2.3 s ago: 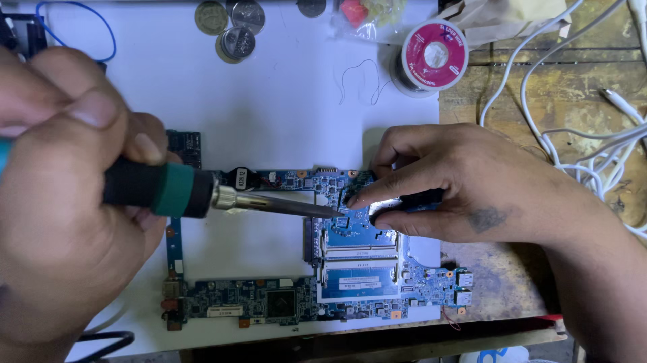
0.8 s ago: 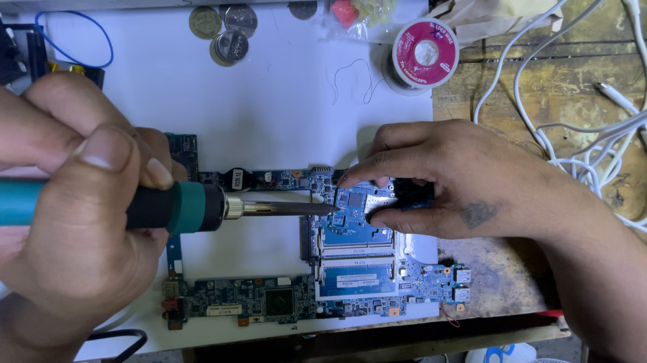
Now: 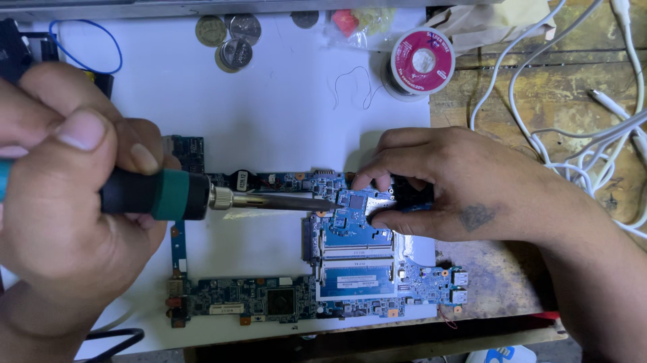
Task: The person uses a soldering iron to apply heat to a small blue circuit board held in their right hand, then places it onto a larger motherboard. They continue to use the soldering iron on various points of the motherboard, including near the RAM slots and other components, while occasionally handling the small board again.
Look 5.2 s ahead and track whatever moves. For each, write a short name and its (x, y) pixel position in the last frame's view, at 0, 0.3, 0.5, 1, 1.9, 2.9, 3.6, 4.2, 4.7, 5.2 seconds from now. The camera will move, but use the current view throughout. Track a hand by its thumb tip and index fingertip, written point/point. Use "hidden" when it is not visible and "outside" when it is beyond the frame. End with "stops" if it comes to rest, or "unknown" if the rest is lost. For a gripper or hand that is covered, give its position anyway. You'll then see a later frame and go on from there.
teal and black soldering iron: (172, 196) (141, 180) (135, 164) (139, 165) (143, 175) (148, 175) (153, 176) (201, 261) (218, 305) (254, 318)
small blue circuit board: (362, 211) (377, 227) (395, 238) (402, 238) (373, 210) (378, 216) (377, 217) (361, 209) (357, 204) (357, 203)
left hand: (99, 121)/(102, 150) (67, 104)/(76, 154) (68, 84)/(60, 119) (73, 86)/(63, 128) (77, 87)/(74, 135) (86, 82)/(80, 129) (89, 88)/(86, 131) (174, 264)/(163, 241) (179, 323)/(183, 303) (180, 332)/(189, 313)
right hand: (382, 226)/(357, 185) (393, 234)/(378, 207) (412, 239)/(391, 226) (417, 228)/(416, 237) (395, 212)/(357, 189) (392, 203)/(364, 177) (392, 204)/(365, 178) (376, 197)/(355, 173) (375, 203)/(359, 179) (373, 203)/(360, 181)

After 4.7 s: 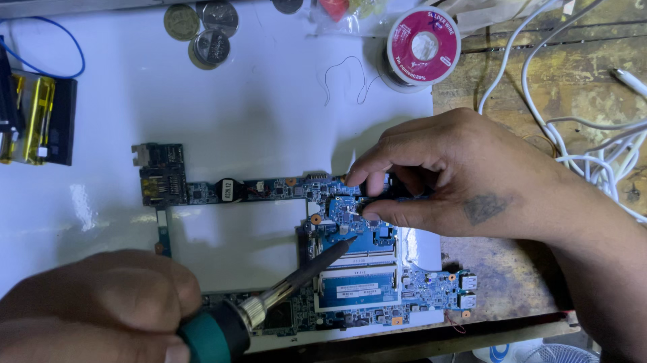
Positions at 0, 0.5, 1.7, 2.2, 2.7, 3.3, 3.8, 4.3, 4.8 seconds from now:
teal and black soldering iron: (205, 339) (246, 345) (224, 344) (210, 341) (213, 339) (205, 333) (215, 327) (218, 322) (210, 320)
left hand: (163, 362)/(164, 343) outside/(173, 350) outside/(179, 343) (162, 362)/(179, 339) (165, 360)/(185, 337) (169, 351)/(192, 324) (174, 344)/(198, 311) (187, 344)/(191, 307) (180, 334)/(178, 305)

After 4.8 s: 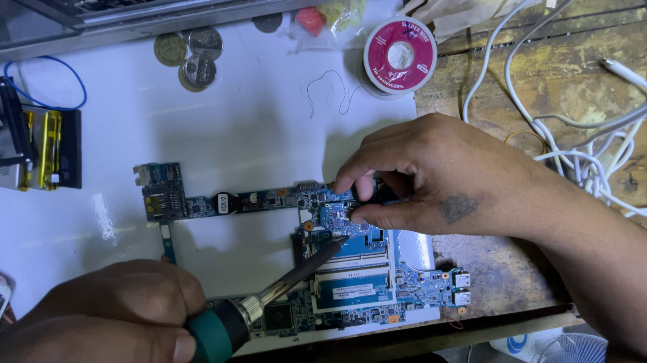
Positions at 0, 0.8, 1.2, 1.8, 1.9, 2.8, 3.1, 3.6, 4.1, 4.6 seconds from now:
teal and black soldering iron: (209, 335) (217, 333) (211, 335) (214, 333) (213, 333) (212, 333) (214, 329) (214, 325) (215, 326) (194, 319)
left hand: (182, 349)/(177, 323) (188, 354)/(188, 324) (185, 354)/(183, 321) (184, 353)/(187, 320) (186, 355)/(186, 320) (185, 353)/(184, 323) (180, 338)/(178, 328) (178, 333)/(179, 332) (185, 319)/(184, 313) (129, 321)/(114, 317)

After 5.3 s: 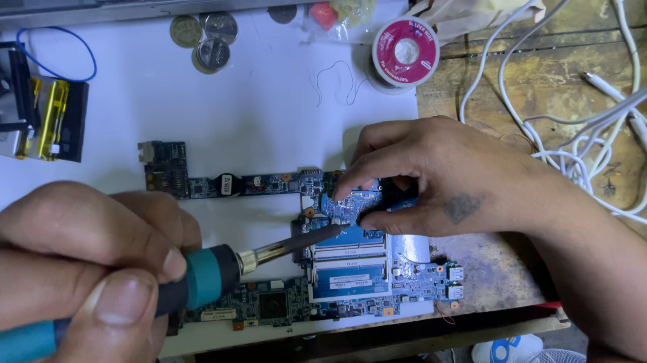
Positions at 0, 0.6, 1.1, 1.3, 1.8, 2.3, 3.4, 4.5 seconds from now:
teal and black soldering iron: (202, 277) (211, 279) (213, 279) (215, 278) (213, 275) (211, 269) (225, 268) (225, 274)
left hand: (136, 261)/(139, 293) (159, 254)/(154, 308) (163, 276)/(152, 283) (161, 268)/(152, 291) (166, 263)/(145, 296) (165, 255)/(145, 278) (195, 231)/(161, 253) (195, 228)/(148, 254)
right hand: (371, 229)/(337, 199) (369, 225)/(339, 195) (372, 224)/(341, 193) (373, 225)/(343, 191) (368, 224)/(341, 190) (370, 223)/(342, 189) (371, 220)/(339, 183) (369, 218)/(339, 173)

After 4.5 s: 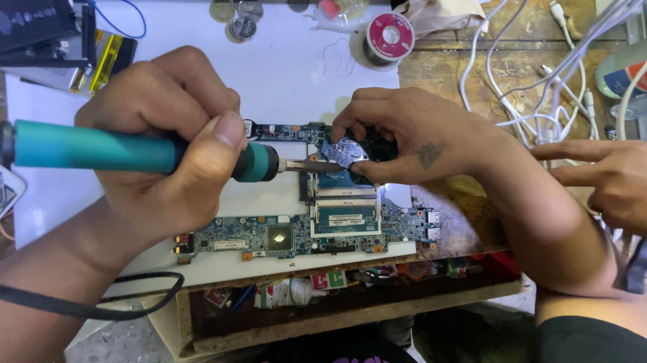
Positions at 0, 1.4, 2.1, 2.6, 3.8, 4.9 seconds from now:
teal and black soldering iron: (255, 162) (246, 166) (241, 172) (241, 167) (251, 173) (200, 143)
left hand: (237, 122)/(202, 134) (228, 116)/(198, 135) (222, 122)/(188, 138) (218, 116)/(186, 132) (227, 122)/(196, 142) (150, 76)/(125, 95)
right hand: (360, 172)/(335, 135) (361, 175)/(336, 142) (361, 174)/(343, 139) (359, 188)/(337, 142) (362, 190)/(331, 139) (364, 186)/(331, 139)

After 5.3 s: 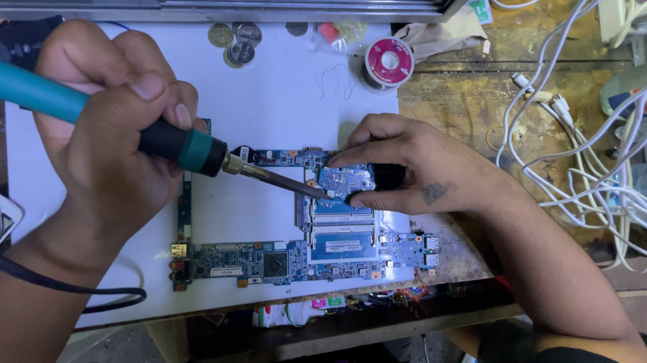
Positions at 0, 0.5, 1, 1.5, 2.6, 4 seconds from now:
teal and black soldering iron: (195, 151) (190, 152) (187, 169) (207, 216) (223, 212) (218, 200)
small blue circuit board: (346, 182) (343, 176) (369, 135) (368, 126) stops
left hand: (148, 90)/(125, 106) (127, 86)/(114, 103) (49, 85)/(111, 123) (181, 194)/(133, 194) (190, 194)/(166, 200) (203, 195)/(158, 183)
right hand: (360, 203)/(331, 166) (360, 196)/(347, 162) (371, 143)/(365, 127) (374, 133)/(373, 112) (370, 136)/(370, 114) (368, 139)/(370, 116)

